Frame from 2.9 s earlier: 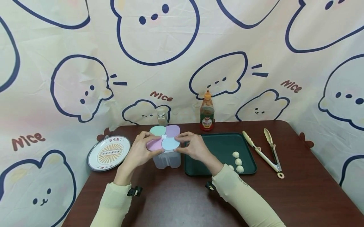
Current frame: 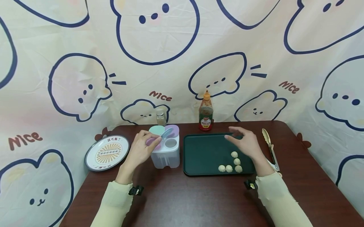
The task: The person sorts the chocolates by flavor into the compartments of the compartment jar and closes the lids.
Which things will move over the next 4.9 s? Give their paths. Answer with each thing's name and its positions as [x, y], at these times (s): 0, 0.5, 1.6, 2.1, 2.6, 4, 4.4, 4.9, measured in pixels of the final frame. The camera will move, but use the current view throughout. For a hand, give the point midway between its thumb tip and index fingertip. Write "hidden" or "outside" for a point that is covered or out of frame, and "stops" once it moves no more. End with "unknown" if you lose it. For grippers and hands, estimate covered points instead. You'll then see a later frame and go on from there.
cream-tipped tongs: [269, 150] [269, 150] [269, 150] [261, 150] [263, 151] [262, 151] [261, 147] [258, 143]
right hand: [223, 131] [243, 133] [261, 140] [264, 143] [264, 148] [263, 147] [263, 145] [259, 142]

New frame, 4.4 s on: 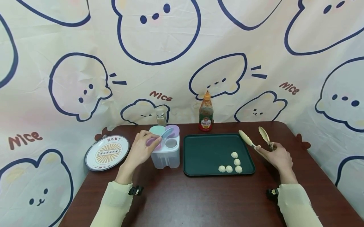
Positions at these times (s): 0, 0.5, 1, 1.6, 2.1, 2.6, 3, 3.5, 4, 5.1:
cream-tipped tongs: [263, 148] [261, 144] [258, 147] [258, 154] [260, 156] [260, 157] [258, 158] [257, 157] [254, 155] [229, 147]
white chocolate ball: [234, 155] [234, 155] [234, 155] [234, 155] [234, 155] [234, 155] [235, 152] [235, 151] [232, 147] [207, 138]
right hand: [263, 145] [259, 143] [257, 147] [254, 154] [256, 156] [256, 157] [254, 157] [254, 158] [251, 155] [226, 148]

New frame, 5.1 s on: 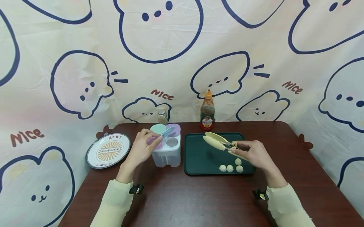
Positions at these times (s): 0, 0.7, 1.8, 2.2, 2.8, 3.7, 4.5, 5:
cream-tipped tongs: [230, 147] [215, 145] [198, 145] [197, 145] [208, 144] [241, 148] [260, 157] [262, 161]
white chocolate ball: [208, 137] [192, 136] [173, 137] [172, 141] [174, 158] stops
right hand: [228, 147] [212, 146] [194, 145] [194, 145] [206, 145] [238, 149] [257, 156] [258, 160]

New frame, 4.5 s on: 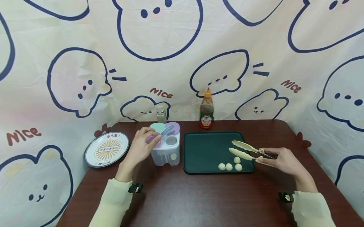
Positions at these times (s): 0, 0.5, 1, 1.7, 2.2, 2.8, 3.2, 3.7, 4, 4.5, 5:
cream-tipped tongs: [259, 155] [260, 159] [260, 158] [259, 161] [258, 160] [253, 155] [244, 152] [233, 149] [226, 147] [214, 145] [203, 144]
white chocolate ball: [237, 160] [237, 160] [237, 160] [237, 156] [236, 155] [230, 148] [222, 145] [210, 140] [203, 138] [191, 136] [178, 136]
right hand: [256, 155] [257, 159] [257, 158] [256, 161] [255, 160] [250, 156] [242, 154] [230, 149] [223, 148] [212, 146] [201, 145]

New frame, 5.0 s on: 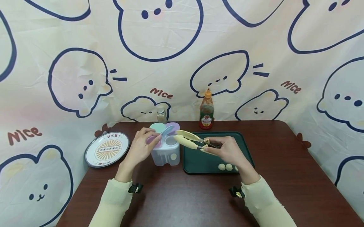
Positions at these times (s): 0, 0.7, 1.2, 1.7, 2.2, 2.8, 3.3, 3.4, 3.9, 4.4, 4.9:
cream-tipped tongs: [203, 144] [196, 144] [201, 144] [218, 144] [234, 148] [252, 155] [260, 162] [261, 163] [263, 167] stops
white chocolate ball: [179, 136] [172, 138] [171, 158] stops
right hand: [201, 145] [194, 145] [199, 144] [216, 145] [231, 148] [249, 156] [257, 162] [258, 163] [259, 167] stops

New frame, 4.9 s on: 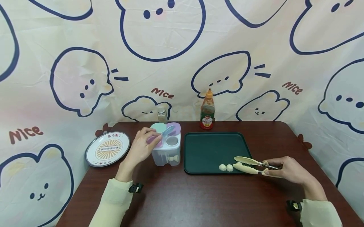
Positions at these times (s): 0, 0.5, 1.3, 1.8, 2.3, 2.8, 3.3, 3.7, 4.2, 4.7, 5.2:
cream-tipped tongs: [263, 168] [263, 167] [259, 162] [248, 157] [236, 154] [226, 150] [215, 147] [206, 145] [199, 144] [196, 144] [207, 144]
white chocolate ball: [239, 166] [239, 162] [236, 155] [225, 149] [212, 147] [202, 141] [191, 138] [183, 136] [174, 137] [173, 146] [172, 156]
right hand: [260, 167] [259, 166] [257, 161] [246, 157] [233, 155] [223, 151] [213, 148] [203, 146] [196, 145] [194, 145] [205, 145]

